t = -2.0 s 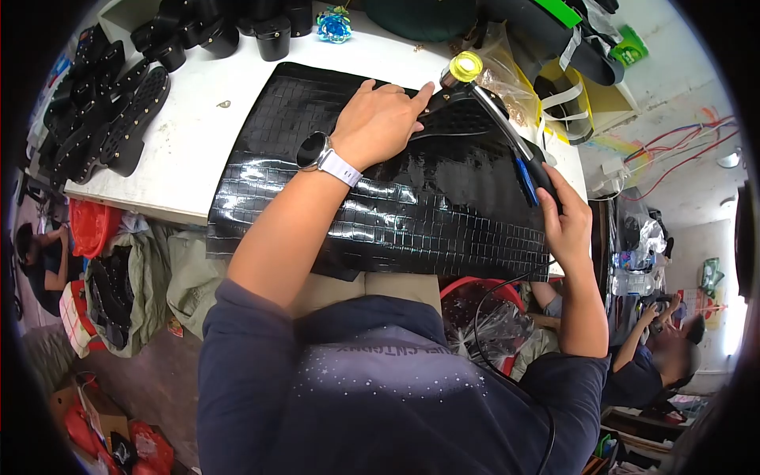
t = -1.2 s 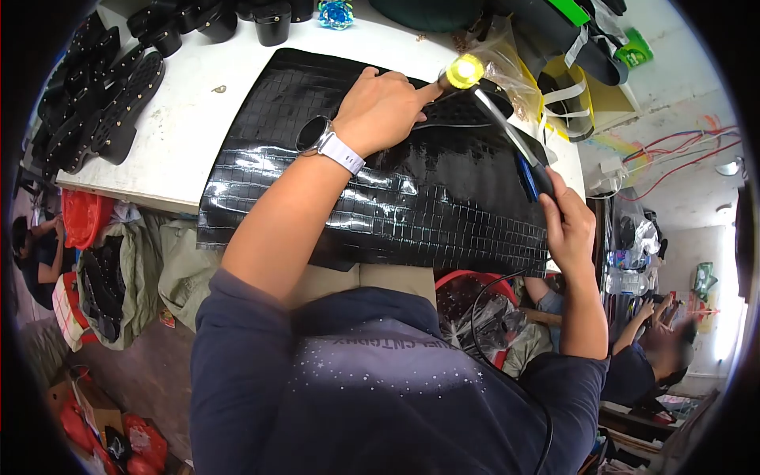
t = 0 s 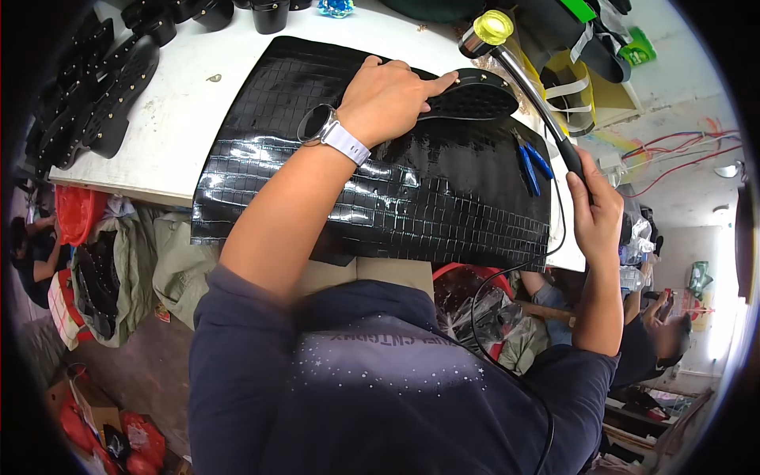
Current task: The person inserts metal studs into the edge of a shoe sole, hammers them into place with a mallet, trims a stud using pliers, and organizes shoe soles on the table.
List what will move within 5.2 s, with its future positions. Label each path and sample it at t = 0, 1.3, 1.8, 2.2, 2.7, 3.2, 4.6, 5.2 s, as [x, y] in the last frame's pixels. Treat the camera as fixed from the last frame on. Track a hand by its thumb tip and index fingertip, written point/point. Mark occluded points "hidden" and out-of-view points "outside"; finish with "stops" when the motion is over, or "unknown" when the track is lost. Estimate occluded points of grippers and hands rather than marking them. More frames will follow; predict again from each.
mallet with yellow and black head: [532, 93] [529, 91] [531, 103] [533, 102] [512, 116] [580, 128] [573, 104] [527, 123]
black shoe sole with gold studs: [433, 101] [434, 103] [434, 104] [436, 103] [437, 104] [441, 92] [456, 91] [443, 94]
left hand: [422, 105]/[446, 76] [423, 108]/[434, 70] [427, 105]/[452, 80] [423, 109]/[418, 93] [427, 110]/[425, 93] [421, 103]/[434, 69] [470, 90]/[474, 71] [464, 96]/[450, 80]
right hand: [570, 175]/[576, 147] [569, 171]/[572, 144] [577, 180]/[580, 152] [585, 182]/[585, 153] [561, 187]/[561, 161] [568, 205]/[566, 190] [582, 186]/[585, 168] [561, 198]/[564, 180]

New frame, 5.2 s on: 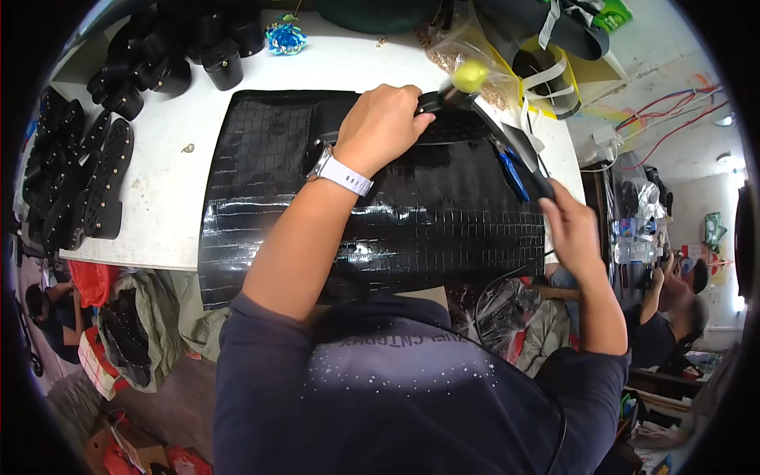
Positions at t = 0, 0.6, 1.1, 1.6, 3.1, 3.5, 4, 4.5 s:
mallet with yellow and black head: [501, 131] [503, 136] [526, 134] [544, 123] [565, 127] [603, 122] [561, 154] [540, 148]
black shoe sole with gold studs: [406, 122] [406, 123] [421, 121] [419, 121] [418, 123] [416, 123] [425, 121] [433, 120]
left hand: [428, 120]/[411, 104] [428, 120]/[414, 106] [446, 119]/[467, 85] [450, 117]/[457, 90] [452, 112]/[452, 87] [450, 113]/[447, 91] [446, 118]/[451, 88] [475, 115]/[496, 104]
right hand: [547, 206]/[549, 184] [544, 213]/[547, 186] [546, 211]/[545, 195] [564, 200]/[568, 180] [584, 209]/[587, 189] [574, 207]/[576, 187] [560, 227]/[554, 210] [553, 223]/[547, 206]

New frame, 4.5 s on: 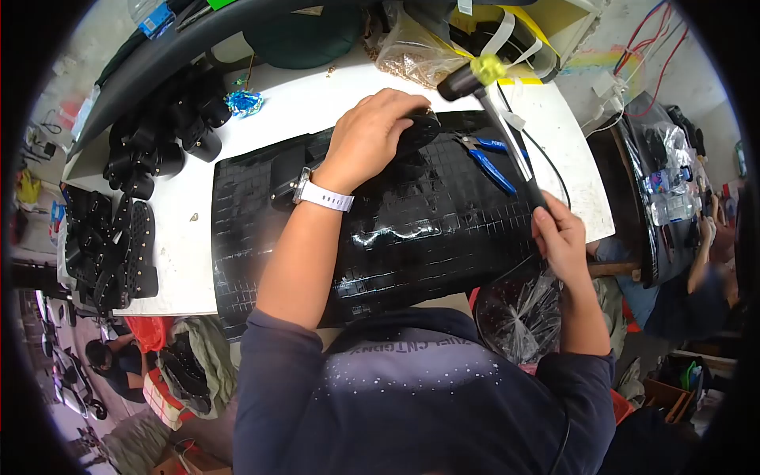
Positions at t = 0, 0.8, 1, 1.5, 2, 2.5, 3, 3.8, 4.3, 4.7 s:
mallet with yellow and black head: [501, 128] [518, 116] [497, 137] [499, 138] [485, 140] [512, 118] [509, 131] [487, 138] [539, 98] [577, 97]
black shoe sole with gold studs: [361, 145] [355, 147] [352, 149] [350, 150] [347, 149] [348, 149] [345, 149] [350, 147] stops
left hand: [406, 122]/[422, 102] [398, 117]/[408, 105] [400, 121]/[411, 110] [400, 123]/[411, 110] [398, 118]/[407, 102] [390, 125]/[417, 107] [393, 127]/[412, 92] [347, 157]/[350, 105] stops
right hand: [536, 210]/[530, 191] [537, 198]/[528, 179] [533, 210]/[525, 196] [534, 218]/[527, 200] [522, 212]/[518, 197] [541, 199]/[531, 182] [537, 213]/[529, 197] [530, 206]/[524, 186] [553, 188]/[552, 164] [556, 196]/[556, 167]

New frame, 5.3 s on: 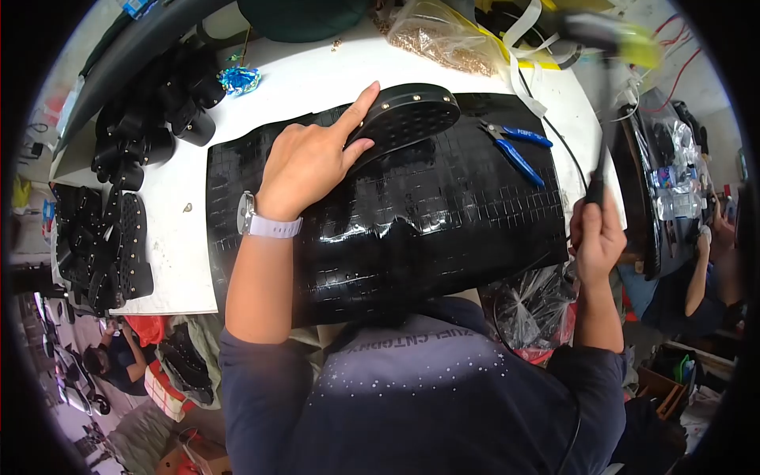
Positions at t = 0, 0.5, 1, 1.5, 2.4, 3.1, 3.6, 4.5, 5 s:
mallet with yellow and black head: [607, 107] [507, 127] [572, 109] [488, 134] [479, 132] [473, 133] [487, 146] stops
black shoe sole with gold studs: [370, 127] [371, 127] [366, 130] [327, 109] [295, 114] [241, 136] [238, 157] [169, 225] [76, 281]
left hand: [363, 147]/[372, 86] [364, 147]/[373, 87] [366, 147]/[368, 83] [316, 115]/[276, 55] [258, 110]/[264, 75] [192, 137]/[226, 110] [174, 178]/[204, 144] [188, 285]/[161, 237] [65, 302]/[72, 289]
right hand: [585, 207]/[587, 179] [549, 213]/[551, 188] [569, 208]/[566, 181] [531, 189]/[541, 174] [511, 187]/[524, 166] [488, 196]/[500, 170] [289, 269]/[290, 168] [282, 290]/[244, 226] [335, 244]/[313, 193]

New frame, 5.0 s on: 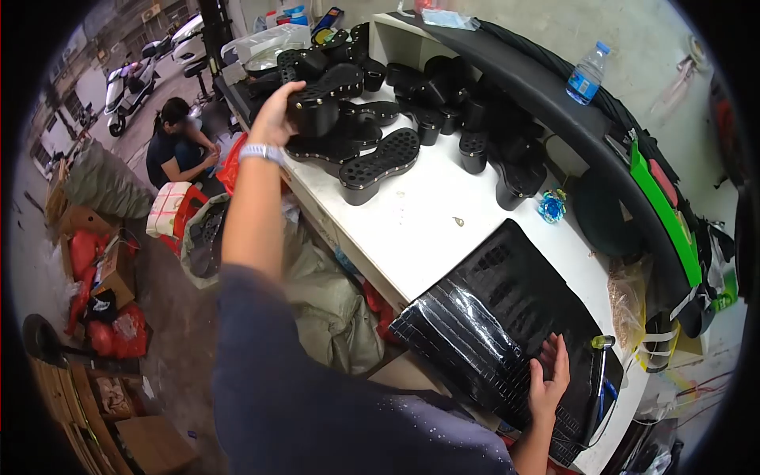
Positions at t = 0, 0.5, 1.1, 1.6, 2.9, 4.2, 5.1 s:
black shoe sole with gold studs: [324, 95] [348, 89] stops
black block-heel shoe sole: [423, 119] [423, 119] [418, 114] [432, 154] [554, 318] stops
black block-heel shoe sole: hidden hidden hidden hidden [439, 108] [515, 233] [514, 235]
black block-heel shoe sole: hidden hidden hidden hidden [414, 97] [475, 200] [465, 220]
left hand: [301, 82]/[314, 91] [357, 98]/[348, 80] [446, 132]/[434, 118] [434, 159]/[415, 148] [441, 123]/[433, 89] [466, 283]/[505, 244] [416, 163]/[415, 146]
right hand: [534, 361]/[561, 333] [542, 363]/[564, 341] [535, 361]/[552, 341] [535, 360]/[552, 344] [514, 377]/[567, 349] [520, 378]/[571, 348] [532, 358]/[566, 327]

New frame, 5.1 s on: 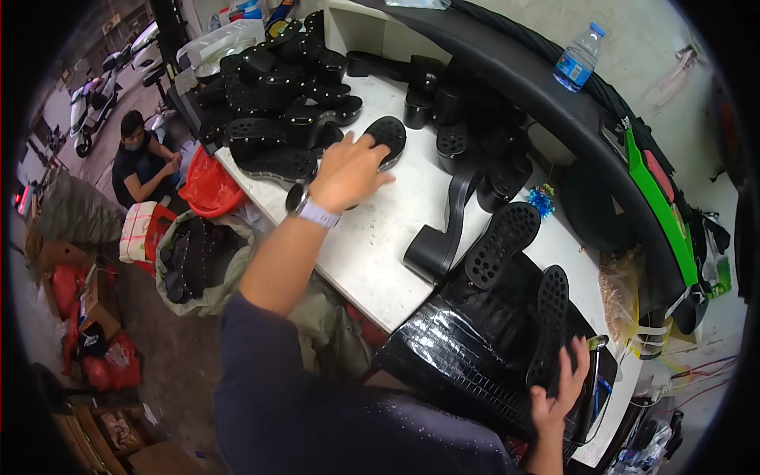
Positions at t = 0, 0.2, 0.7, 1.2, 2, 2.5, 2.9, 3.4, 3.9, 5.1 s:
black block-heel shoe sole: [385, 68] [385, 68] [387, 66] [390, 62] [405, 62] [410, 87] [439, 125] [423, 164] [397, 215] [394, 195]
black block-heel shoe sole: [419, 97] [419, 97] [419, 97] [419, 97] [419, 97] [442, 104] [473, 149] [487, 189] [497, 189] [497, 189]
black block-heel shoe sole: hidden hidden hidden hidden hidden hidden hidden [456, 118] [456, 118] [438, 107]
left hand: [384, 173]/[382, 153] [409, 115]/[408, 106] [368, 83]/[363, 62] [360, 71]/[359, 58] [377, 78]/[373, 58] [398, 114]/[378, 86] [413, 176]/[380, 134] [426, 216]/[412, 177] [406, 236]/[384, 214] [416, 121]/[416, 101]
right hand: [525, 388]/[559, 352] [465, 405]/[481, 381] [442, 361]/[449, 328] [440, 359]/[447, 329] [439, 352]/[450, 322] [441, 353]/[453, 324] [442, 355]/[455, 330] [467, 412]/[480, 388] [527, 427]/[543, 404] [578, 397]/[587, 382]

